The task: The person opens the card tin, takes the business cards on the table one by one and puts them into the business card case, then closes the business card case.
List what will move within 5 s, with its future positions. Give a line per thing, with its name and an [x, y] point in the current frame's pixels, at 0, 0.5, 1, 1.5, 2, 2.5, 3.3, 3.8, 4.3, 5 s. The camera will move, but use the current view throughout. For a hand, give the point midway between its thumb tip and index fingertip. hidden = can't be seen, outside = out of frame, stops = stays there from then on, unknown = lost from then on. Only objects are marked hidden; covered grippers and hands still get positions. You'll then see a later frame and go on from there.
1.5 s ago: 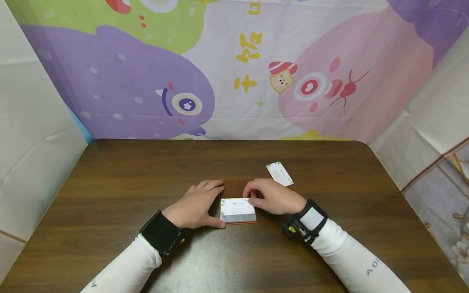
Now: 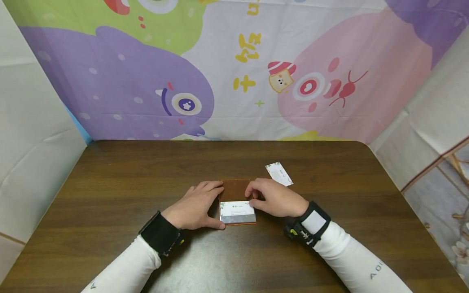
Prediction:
right hand: [246, 198] [251, 189] [258, 181] [266, 174] [272, 170] [274, 172] [275, 172] [273, 173] [272, 170] [272, 166]

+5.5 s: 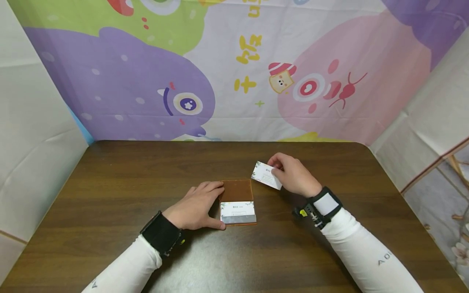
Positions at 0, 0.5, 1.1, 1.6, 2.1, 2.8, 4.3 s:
white floral business card: [267, 175] [259, 178] [249, 184] [243, 189] [238, 193] [238, 199] [237, 207]
right hand: [267, 166] [259, 168] [249, 173] [242, 178] [237, 181] [235, 186] [236, 195]

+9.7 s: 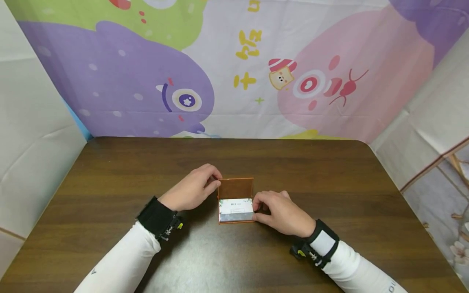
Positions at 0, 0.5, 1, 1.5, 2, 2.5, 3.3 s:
left hand: [220, 181] [219, 184] [219, 190] [220, 197] [224, 200] [225, 204] [225, 207]

